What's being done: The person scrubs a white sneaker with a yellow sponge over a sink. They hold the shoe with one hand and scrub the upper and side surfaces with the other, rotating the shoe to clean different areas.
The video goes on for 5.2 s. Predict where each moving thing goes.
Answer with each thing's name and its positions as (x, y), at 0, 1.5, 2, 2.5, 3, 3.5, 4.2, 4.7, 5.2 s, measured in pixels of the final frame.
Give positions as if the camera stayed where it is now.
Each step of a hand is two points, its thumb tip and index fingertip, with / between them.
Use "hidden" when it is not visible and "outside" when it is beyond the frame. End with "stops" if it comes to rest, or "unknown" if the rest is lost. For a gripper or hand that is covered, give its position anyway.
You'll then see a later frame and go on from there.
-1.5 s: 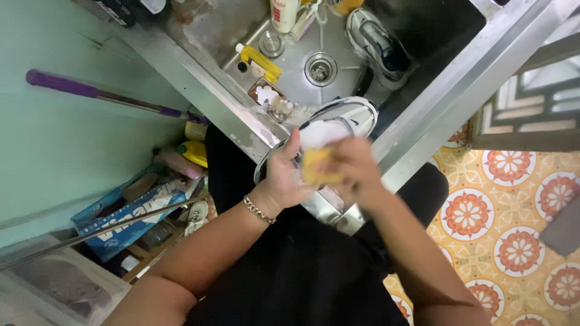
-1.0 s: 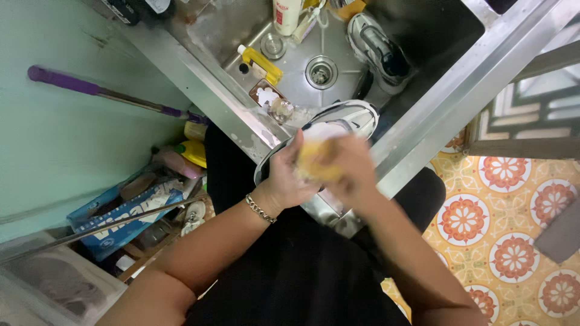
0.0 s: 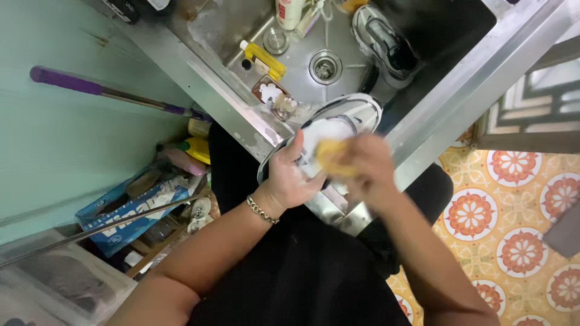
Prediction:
white sneaker with navy trim: (324, 136) (321, 141) (326, 130) (322, 132) (297, 123) (302, 126) (306, 134) (312, 143) (321, 147)
yellow scrubbing sponge: (334, 158) (355, 113) (317, 157) (327, 157) (338, 124) (364, 118) (409, 108) (341, 151) (381, 140)
left hand: (300, 131)/(330, 126) (314, 154)/(325, 150) (347, 186)/(350, 144) (339, 182)/(338, 145) (229, 123)/(287, 104) (261, 108)/(300, 104) (349, 167)/(340, 158) (347, 186)/(345, 184) (352, 194)/(345, 189)
right hand: (337, 174)/(336, 164) (351, 128)/(350, 111) (318, 174)/(313, 156) (324, 178)/(324, 159) (343, 138)/(334, 128) (321, 139)/(318, 129) (409, 132)/(416, 84) (353, 136)/(356, 143) (403, 125)/(400, 138)

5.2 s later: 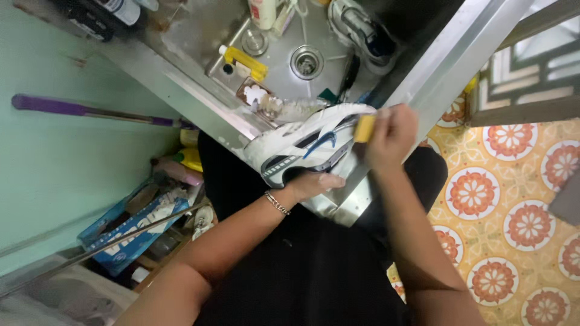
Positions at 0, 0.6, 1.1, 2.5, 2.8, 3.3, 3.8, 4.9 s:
white sneaker with navy trim: (310, 143) (309, 145) (308, 145) (306, 141) (319, 143) (310, 161) (333, 148) (335, 144)
yellow scrubbing sponge: (364, 128) (372, 126) (337, 147) (342, 145) (430, 125) (341, 149) (392, 131) (368, 136)
left hand: (346, 186)/(339, 182) (343, 187)/(346, 187) (343, 183)/(342, 182) (340, 191)/(339, 183) (338, 197)/(335, 179) (348, 186)/(350, 172) (350, 147)/(360, 138) (331, 106)/(363, 115)
right hand: (384, 111)/(383, 124) (396, 109)/(391, 127) (357, 126)/(356, 146) (364, 124)/(362, 145) (454, 107)/(437, 131) (357, 124)/(361, 145) (418, 116)/(414, 135) (387, 112)/(392, 135)

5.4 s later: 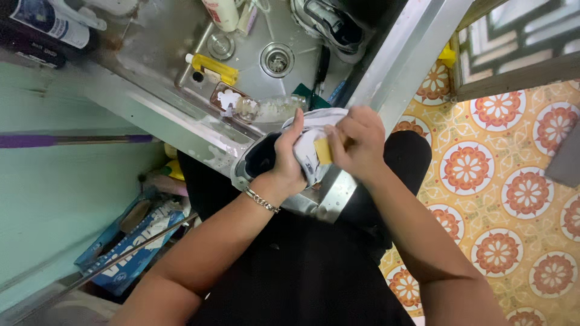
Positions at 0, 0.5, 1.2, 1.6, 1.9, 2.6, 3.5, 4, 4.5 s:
white sneaker with navy trim: (306, 147) (307, 146) (307, 146) (306, 147) (305, 147) (305, 148) (303, 185) (309, 183) (308, 183)
yellow scrubbing sponge: (324, 150) (339, 128) (332, 141) (358, 116) (358, 116) (406, 112) (345, 139) (342, 151) (339, 155)
left hand: (293, 112)/(331, 120) (293, 109)/(334, 114) (292, 109)/(331, 111) (292, 108)/(331, 111) (293, 107)/(331, 111) (282, 106)/(327, 117) (315, 183)/(303, 164) (317, 197)/(317, 159) (315, 193)/(322, 162)
right hand: (329, 124)/(342, 142) (350, 101)/(358, 123) (342, 116)/(349, 136) (374, 91)/(378, 113) (375, 94)/(378, 114) (431, 98)/(418, 112) (355, 115)/(360, 131) (357, 123)/(362, 140) (345, 128)/(352, 144)

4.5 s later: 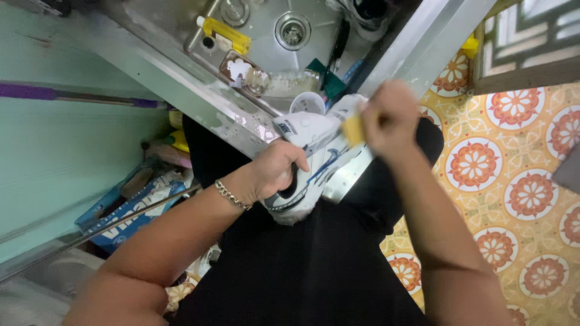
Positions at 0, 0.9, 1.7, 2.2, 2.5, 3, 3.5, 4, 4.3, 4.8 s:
white sneaker with navy trim: (317, 158) (313, 157) (311, 159) (323, 159) (323, 156) (314, 150) (304, 160) (301, 158) (300, 159) (314, 139)
yellow scrubbing sponge: (353, 130) (338, 147) (333, 148) (372, 113) (374, 107) (311, 172) (314, 156) (314, 160) (314, 166) (282, 213)
left hand: (324, 168)/(333, 138) (312, 164)/(325, 134) (316, 163)/(328, 140) (316, 169)/(321, 147) (315, 169)/(322, 146) (311, 129)/(329, 127) (296, 114)/(333, 126) (293, 115)/(335, 130) (289, 111)/(329, 131) (293, 107)/(336, 136)
right hand: (363, 102)/(368, 120) (344, 124)/(349, 139) (339, 124)/(345, 140) (385, 87)/(395, 107) (391, 80)/(400, 103) (317, 143)/(330, 162) (337, 134)/(339, 148) (326, 139)/(332, 149) (323, 145)/(328, 154) (279, 194)/(295, 200)

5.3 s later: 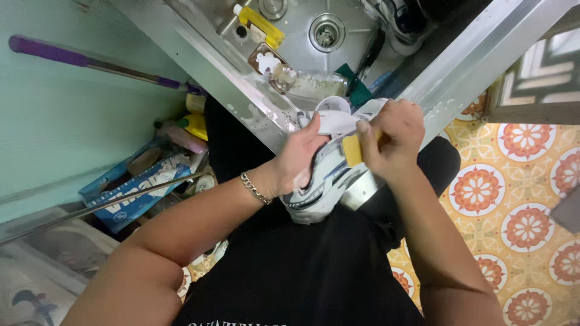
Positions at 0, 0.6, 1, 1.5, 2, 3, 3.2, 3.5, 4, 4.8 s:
white sneaker with navy trim: (333, 159) (330, 151) (327, 153) (337, 146) (337, 145) (288, 78) (290, 79) (287, 76) (320, 101) (339, 111)
yellow scrubbing sponge: (353, 149) (346, 166) (345, 159) (313, 202) (315, 175) hidden hidden hidden (379, 109) (349, 145)
left hand: (322, 102)/(359, 138) (331, 111)/(354, 132) (322, 106)/(354, 125) (317, 100)/(358, 124) (306, 94)/(358, 127) (295, 149)/(287, 122) (300, 152)/(289, 134) (298, 147)/(289, 135) (335, 152)/(332, 135) (348, 161)/(352, 143)
right hand: (361, 126)/(372, 143) (367, 147)/(370, 163) (370, 137)/(369, 150) (324, 185)/(329, 192) (328, 164)/(325, 165) (339, 127)/(337, 123) (334, 123)/(331, 117) (341, 118)/(335, 107) (394, 93)/(378, 96) (359, 112)/(360, 130)

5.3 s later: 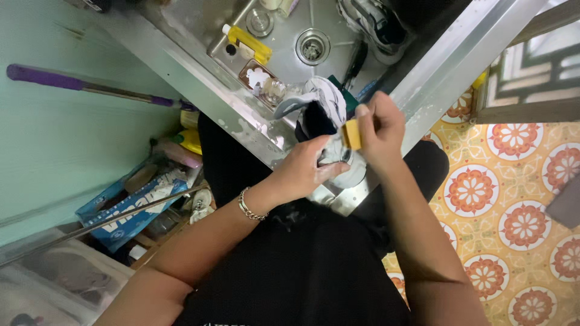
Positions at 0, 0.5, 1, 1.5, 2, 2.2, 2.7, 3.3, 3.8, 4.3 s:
white sneaker with navy trim: (326, 127) (324, 123) (321, 116) (323, 123) (326, 130) (350, 133) (324, 172) (312, 179) (331, 181) (334, 178)
yellow scrubbing sponge: (352, 134) (335, 157) (321, 177) (343, 146) (359, 139) (409, 124) (387, 131) (353, 135) (353, 150) (317, 186)
left hand: (343, 164)/(341, 148) (338, 172)/(340, 154) (337, 179)/(337, 161) (340, 175)/(338, 151) (313, 152)/(312, 150) (339, 161)/(337, 134) (371, 168)/(357, 140) (332, 168)/(345, 125) (327, 144)/(348, 128) (311, 117)/(353, 131)
right hand: (364, 106)/(365, 122) (342, 125)/(346, 142) (322, 150)/(331, 161) (350, 117)/(355, 133) (373, 116)/(369, 137) (422, 110)/(416, 110) (403, 110)/(402, 122) (365, 107)/(370, 123) (365, 122)/(373, 135) (312, 166)/(328, 173)

